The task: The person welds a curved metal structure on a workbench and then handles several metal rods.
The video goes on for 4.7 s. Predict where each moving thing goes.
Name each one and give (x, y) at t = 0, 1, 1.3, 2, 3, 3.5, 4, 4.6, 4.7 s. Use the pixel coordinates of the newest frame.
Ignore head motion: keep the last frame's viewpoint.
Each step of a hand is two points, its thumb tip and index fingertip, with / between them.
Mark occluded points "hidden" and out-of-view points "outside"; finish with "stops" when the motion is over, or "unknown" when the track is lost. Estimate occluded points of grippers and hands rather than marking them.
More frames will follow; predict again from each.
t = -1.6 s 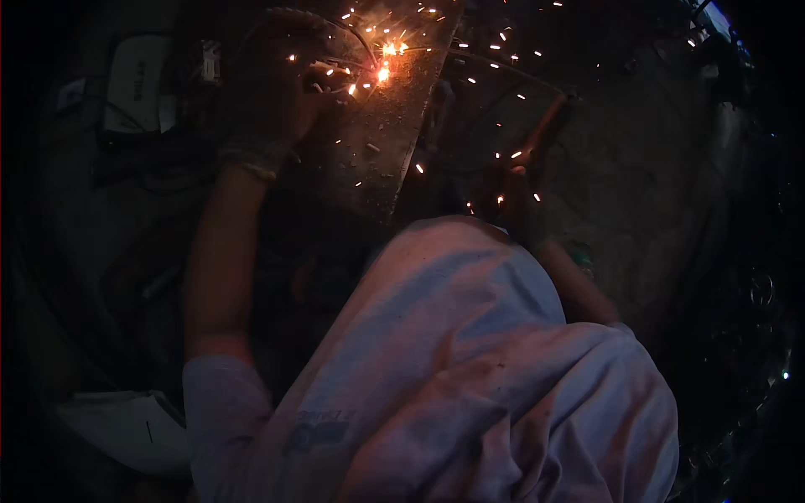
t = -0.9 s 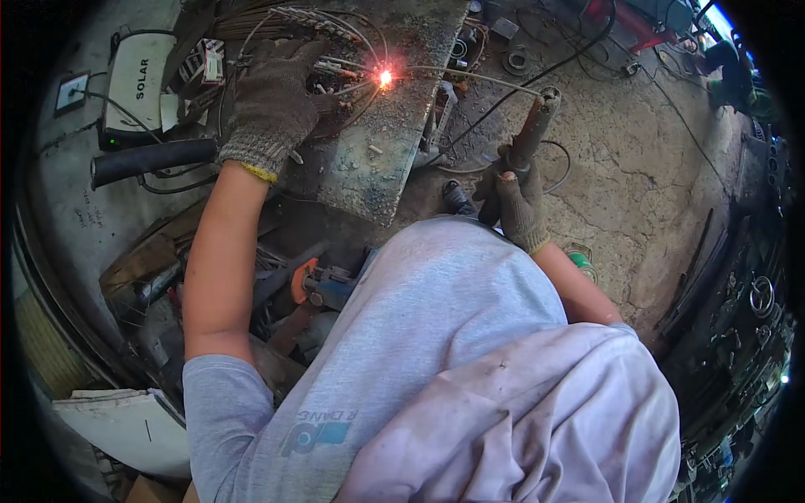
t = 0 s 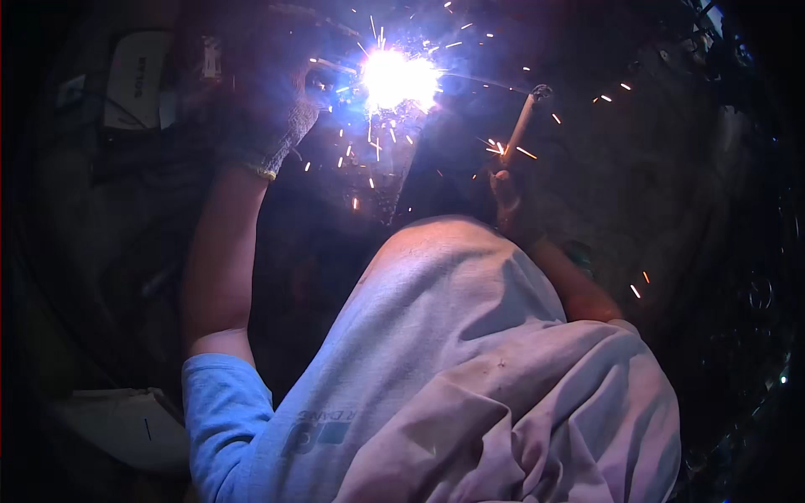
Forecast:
welding electrode holder: (517, 136) (563, 119) (574, 126) (690, 131) hidden hidden hidden hidden hidden
left hand: (320, 91)/(316, 47) (321, 69)/(321, 18) (314, 80)/(320, 27) (336, 87)/(311, 33) (385, 159)/(363, 156) (388, 156)/(361, 145) (386, 148)/(362, 141) (389, 136)/(367, 135) (390, 138)/(366, 135)
right hand: (487, 175)/(492, 159) (534, 142)/(532, 129) (548, 144)/(545, 129) (653, 117)/(661, 110) unknown

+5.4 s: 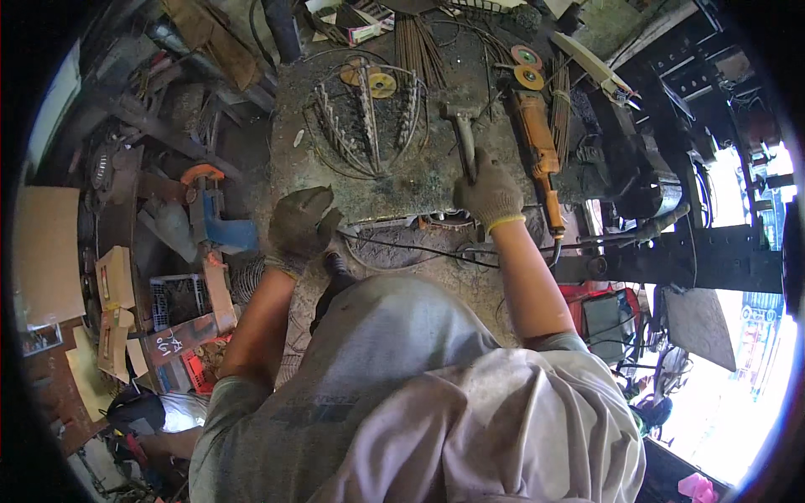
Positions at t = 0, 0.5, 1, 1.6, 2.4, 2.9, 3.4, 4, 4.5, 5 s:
metal-handled hammer: (469, 153) (497, 137) stops
worn yellow grinding disc: (380, 86) (380, 86) (380, 86) (380, 85) (333, 49) (259, 230) hidden hidden hidden hidden
left hand: (336, 212)/(330, 194) (336, 212)/(330, 196) (281, 139)/(283, 137) (375, 73)/(391, 68) (351, 40)/(353, 31) (271, 233)/(270, 227) (288, 375)/(293, 368) (333, 308)/(329, 298) (304, 343)/(300, 337) (253, 278)/(251, 270)
right hand: (463, 179)/(482, 152) (498, 152)/(507, 142) (451, 171)/(459, 152) (468, 174)/(470, 155) (472, 176)/(475, 158) (490, 163)/(490, 146) (471, 152)/(475, 140) (479, 147)/(482, 136) (481, 157)/(493, 153) (430, 175)/(436, 162)

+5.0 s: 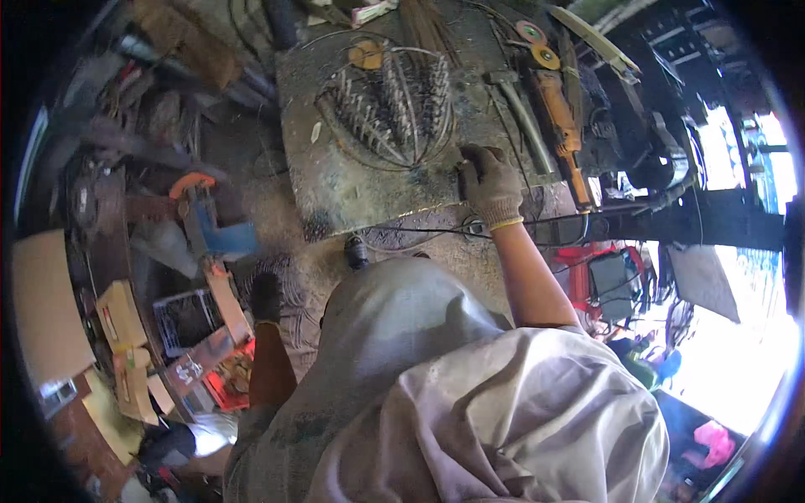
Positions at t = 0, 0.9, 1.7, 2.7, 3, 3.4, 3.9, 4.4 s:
small white chalk piece: (316, 132) (316, 132) (309, 131) (379, 208) (383, 209) (383, 206) (421, 187) (451, 161)
small metal rod gauge with flat tab: (495, 103) (495, 103) (495, 103) (475, 94) (470, 92) (443, 152) (416, 213) (391, 211)
left hand: (274, 282)/(270, 274) (302, 158)/(296, 143) (314, 138)/(306, 133) (375, 216)/(373, 200) (379, 217)/(381, 200) (382, 206)/(387, 193) (416, 204)/(417, 198) (397, 186)/(393, 162)
right hand: (468, 163)/(471, 149) (485, 161)/(486, 151) (475, 163)/(478, 150) (484, 98)/(484, 96) (482, 91)/(484, 90) (445, 155)/(454, 120) (419, 213)/(418, 178) (450, 173)/(444, 160)

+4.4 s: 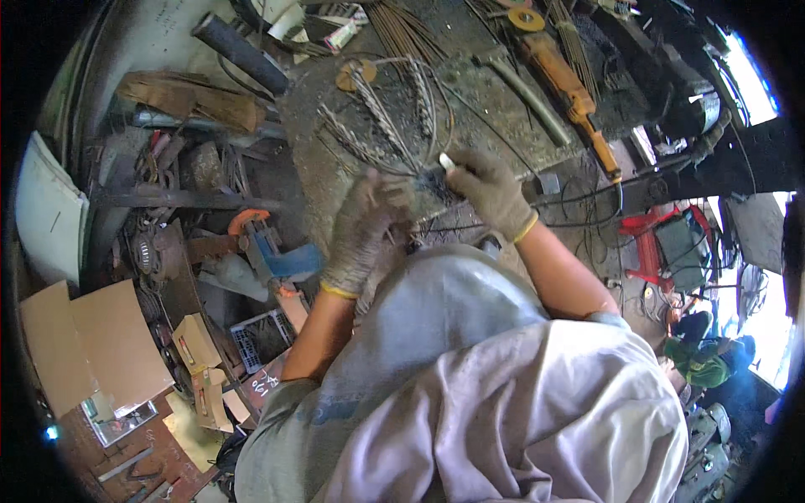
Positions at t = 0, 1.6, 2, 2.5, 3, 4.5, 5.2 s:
small white chalk piece: (447, 162) (473, 140) (466, 146) (462, 151) (461, 152) (461, 149) (369, 78)
small metal rod gauge with flat tab: (392, 226) hidden hidden hidden hidden (344, 92) (348, 98)
left hand: (395, 201)/(391, 177) (485, 394)/(534, 362) (541, 293)/(569, 248) (506, 258)/(512, 223) (450, 192)/(444, 162) (344, 82)/(338, 87) (348, 74)/(338, 71)
right hand: (446, 175)/(442, 162) (476, 141)/(474, 133) (471, 148)/(466, 140) (470, 155)/(460, 143) (470, 156)/(461, 142) (467, 154)/(458, 143) (378, 79)/(369, 72)

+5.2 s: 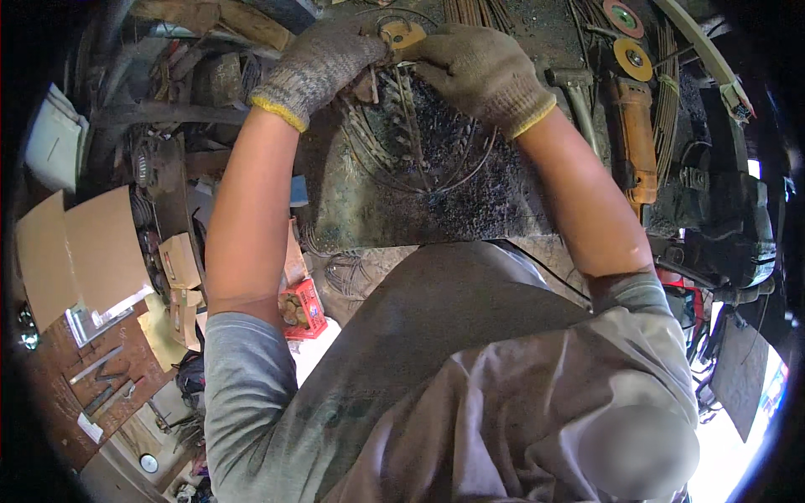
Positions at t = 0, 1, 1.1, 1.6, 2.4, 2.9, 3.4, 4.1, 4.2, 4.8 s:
small white chalk piece: (407, 63) (457, 42) (455, 52) (452, 62) (421, 80) (432, 75) (443, 71) (428, 91) stops
small metal rod gauge with flat tab: (375, 78) (363, 79) (367, 79) (367, 80) (366, 81) (367, 83) (368, 98) stops
left hand: (382, 48)/(375, 35) (370, 72)/(359, 57) (375, 74)/(362, 56) (370, 70)/(356, 62) (371, 73)/(360, 64) (368, 70)/(358, 47) (374, 93)/(362, 83) stops
right hand: (418, 67)/(411, 52) (470, 47)/(467, 28) (469, 58)/(462, 37) (465, 69)/(458, 50) (436, 84)/(425, 70) (436, 82)/(423, 75) (460, 78)/(453, 61) (444, 97)/(433, 80) (444, 98)/(432, 81) (432, 97)/(420, 85)

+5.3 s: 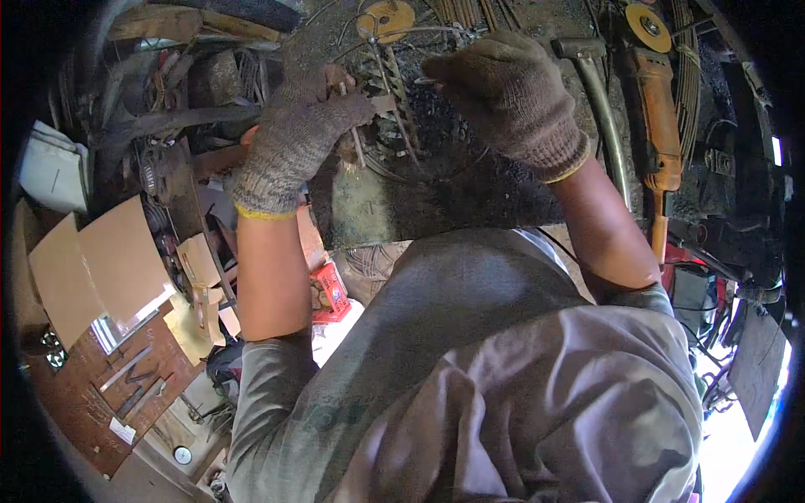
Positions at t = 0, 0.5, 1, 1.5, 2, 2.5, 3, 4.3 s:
small white chalk piece: (426, 80) (431, 88) (435, 96) (440, 104) (425, 123) (430, 122) (435, 121) hidden
small metal rod gauge with flat tab: (357, 116) (359, 110) (359, 109) (355, 140) (362, 130) (362, 131) (355, 136) (371, 149)
left hand: (361, 107)/(351, 94) (358, 99)/(347, 92) (358, 103)/(344, 87) (362, 131)/(350, 115) (376, 124)/(350, 107) (368, 122)/(350, 104) (367, 130)/(353, 116) (380, 141)/(359, 121)
right hand: (450, 87)/(434, 69) (441, 112)/(417, 90) (423, 116)/(398, 100) (464, 113)/(450, 92) (454, 135)/(437, 108) (429, 148)/(406, 118) (468, 138)/(448, 110) (438, 162)/(417, 136)

